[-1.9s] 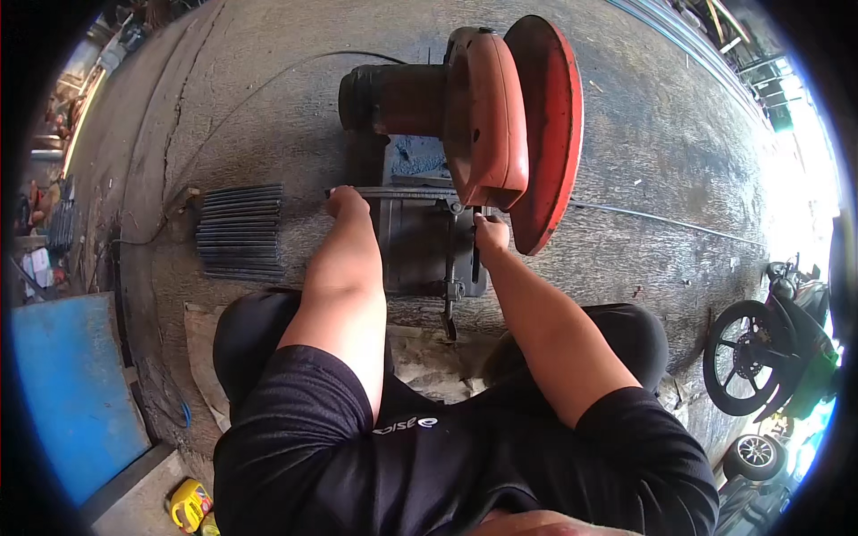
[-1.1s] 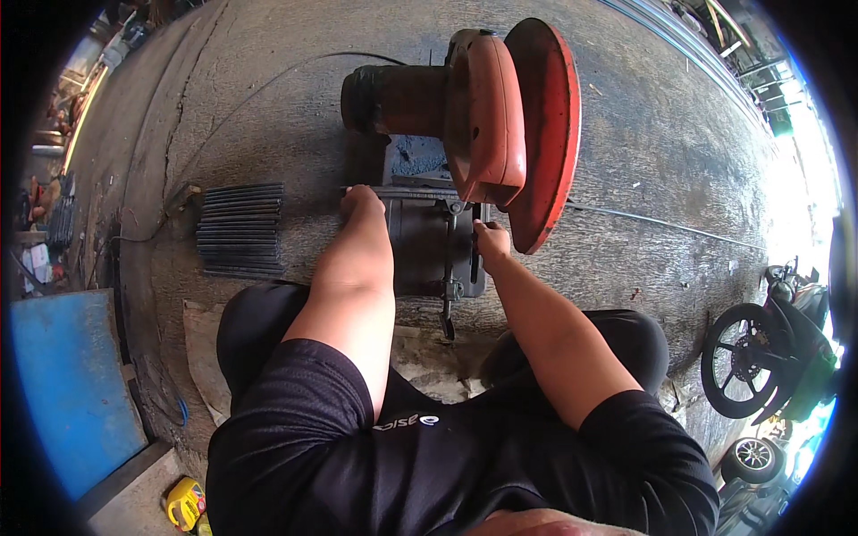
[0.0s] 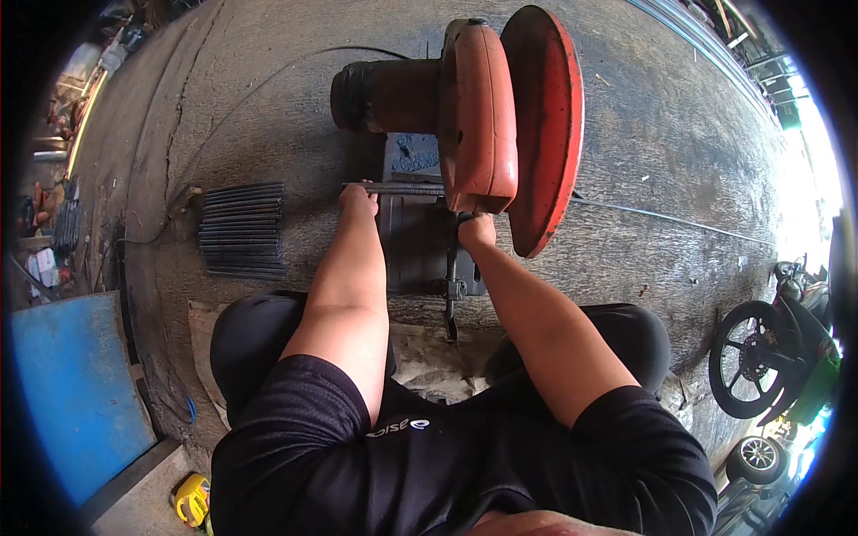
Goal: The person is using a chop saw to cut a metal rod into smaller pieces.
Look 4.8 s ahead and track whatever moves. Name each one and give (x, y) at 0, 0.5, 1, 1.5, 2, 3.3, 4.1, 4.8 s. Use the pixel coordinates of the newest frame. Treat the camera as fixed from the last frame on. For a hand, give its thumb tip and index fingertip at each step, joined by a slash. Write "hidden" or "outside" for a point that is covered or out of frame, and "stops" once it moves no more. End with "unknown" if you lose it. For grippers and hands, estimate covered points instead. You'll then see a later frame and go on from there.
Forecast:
red chop saw: (461, 138) (461, 138) (461, 138) (461, 138) (461, 138) (457, 176) (446, 188) (447, 193)
left hand: (350, 189)/(358, 181) (352, 190)/(362, 186) (349, 189)/(357, 180) (352, 188)/(356, 182) (353, 187)/(356, 184) (358, 180)/(364, 181) stops
right hand: (470, 226)/(482, 197) (464, 224)/(477, 196) (465, 236)/(475, 209) (482, 240)/(479, 221) (472, 242)/(469, 230) (513, 226)/(569, 190) (479, 281)/(512, 251) (480, 283)/(517, 254)

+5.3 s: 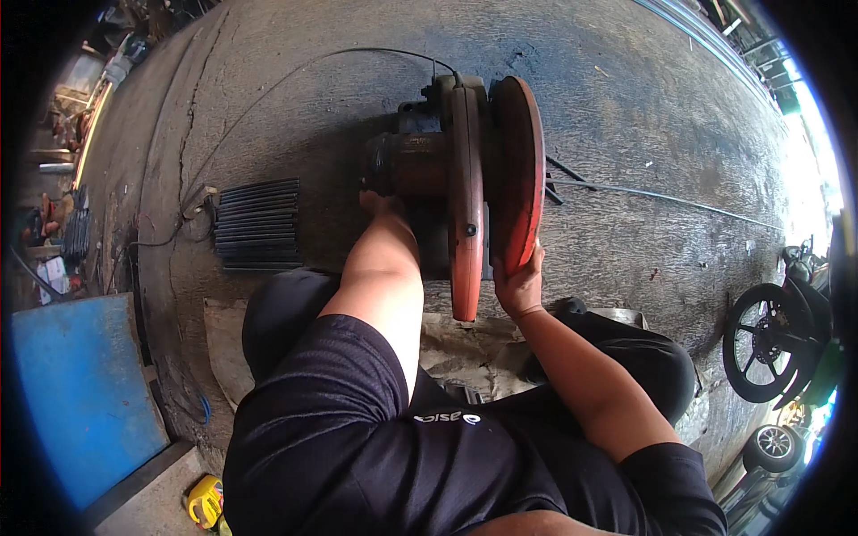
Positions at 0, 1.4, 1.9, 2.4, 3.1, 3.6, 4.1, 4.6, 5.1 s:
left hand: (370, 180)/(378, 182) (366, 177)/(359, 180) (369, 177)/(363, 177) (377, 183)/(368, 181) (373, 181)/(375, 177) (368, 181)/(373, 177) (375, 184)/(378, 179) (380, 187)/(382, 180) (387, 181)/(374, 180)

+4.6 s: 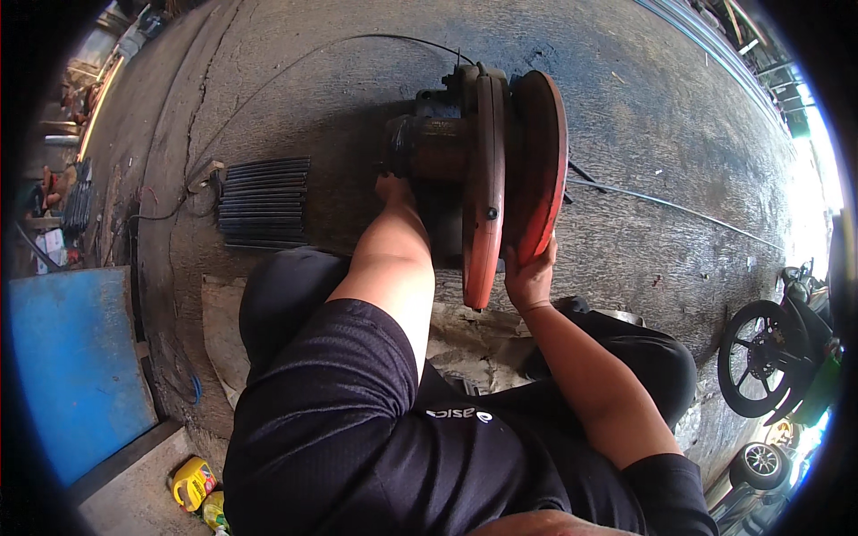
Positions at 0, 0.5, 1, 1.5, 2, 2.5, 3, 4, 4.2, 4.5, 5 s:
short metal rod piece: hidden hidden hidden hidden (384, 173) (375, 200) (357, 198) (338, 187) (336, 192) (346, 190) (346, 190)
left hand: (391, 172)/(394, 166) (399, 167)/(386, 165) (406, 156)/(376, 161) (385, 163)/(377, 171) (346, 171)/(348, 176) (325, 196)/(338, 199) (296, 173)/(309, 178) (367, 208)/(362, 202) (368, 213)/(365, 211) (390, 212)/(387, 210) (438, 252)/(447, 255)
right hand: (514, 250)/(550, 229) (515, 249)/(546, 227) (514, 249)/(547, 228) (510, 251)/(543, 229) (512, 250)/(548, 227) (513, 241)/(560, 223) (396, 244)/(401, 219) (378, 243)/(383, 239) (379, 247)/(382, 243) (400, 267)/(403, 262) (465, 302)/(466, 295)

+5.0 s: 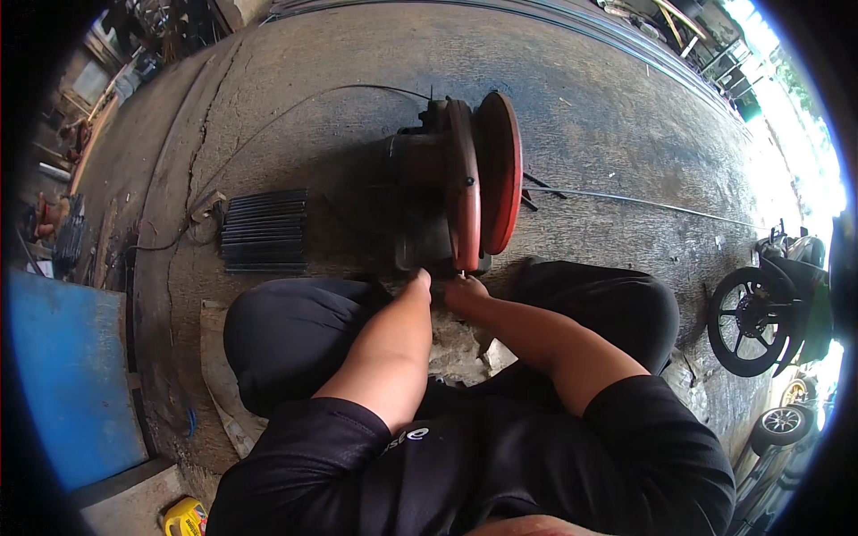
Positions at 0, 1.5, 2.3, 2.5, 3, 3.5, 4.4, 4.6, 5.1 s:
red chop saw: (459, 177) (459, 134) (455, 128) stops
left hand: (425, 267)/(433, 271) (461, 276)/(441, 267) (438, 263)/(441, 271) (440, 261)/(443, 271) (446, 275)/(452, 277) (453, 277)/(457, 283) (449, 270)/(458, 277) (453, 266)/(468, 281) (429, 277)/(438, 278)
right hand: (455, 304)/(454, 299) (511, 166)/(515, 192) (456, 283)/(468, 282) (449, 270)/(463, 280) (456, 278)/(466, 279) (456, 279)/(467, 283) (447, 272)/(461, 284) (443, 273)/(457, 286) (466, 302)/(476, 296)

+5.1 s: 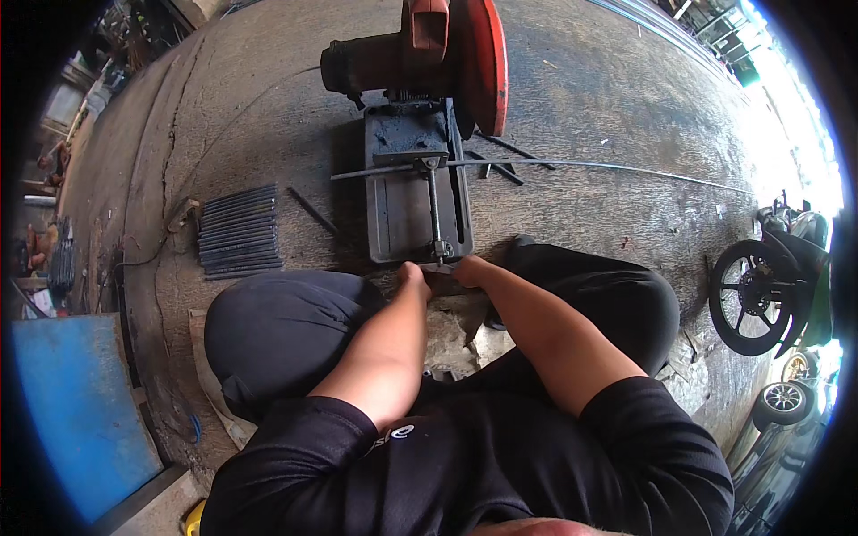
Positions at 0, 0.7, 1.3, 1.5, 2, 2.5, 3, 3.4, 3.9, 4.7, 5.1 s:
left hand: (411, 263)/(421, 262) (427, 247)/(421, 260) (432, 238)/(440, 258) (419, 252)/(419, 262) (436, 269)/(432, 273) (439, 269)/(418, 275) (443, 268)/(423, 265) (432, 266)/(417, 264) (446, 259)/(425, 264) (422, 264)/(436, 269) (430, 263)/(444, 262)
right hand: (451, 287)/(462, 278) (438, 277)/(442, 274) (424, 260)/(439, 271) (437, 265)/(440, 275) (438, 282)/(445, 281) (453, 272)/(458, 271) (431, 276)/(439, 279) (437, 279)/(449, 274) (428, 277)/(437, 274) (429, 268)/(443, 276) (431, 272)/(445, 274)

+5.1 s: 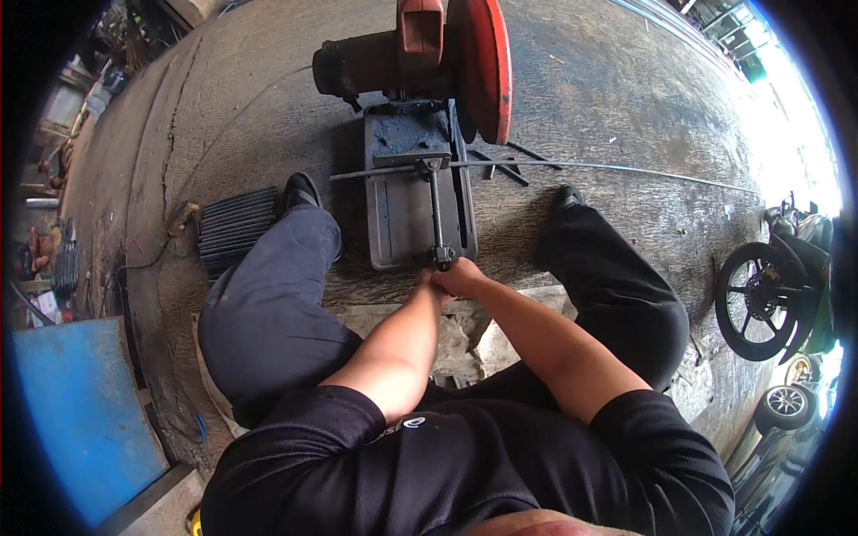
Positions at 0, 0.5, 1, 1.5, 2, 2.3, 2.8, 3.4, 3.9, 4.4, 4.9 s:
red chop saw: (421, 109) (421, 109) (421, 109) (421, 109) (421, 109) (421, 109) (419, 99) (427, 141) (426, 152) (428, 159) (428, 165)
left hand: (433, 265)/(447, 264) (427, 268)/(444, 265) (421, 264)/(434, 257) (421, 257)/(427, 262) (427, 169)/(412, 147) (438, 0)/outside outside (445, 74)/(383, 49) (447, 124)/(389, 82) (447, 189)/(400, 139) (449, 203)/(407, 156)
right hand: (434, 277)/(447, 278) (432, 275)/(445, 282) (434, 272)/(446, 276) (440, 273)/(464, 270) (435, 187)/(446, 159) (453, 40)/(453, 27) (452, 14)/outside (474, 88)/(500, 44) (478, 114)/(501, 80) (468, 133)/(490, 121) (467, 151)/(490, 131)

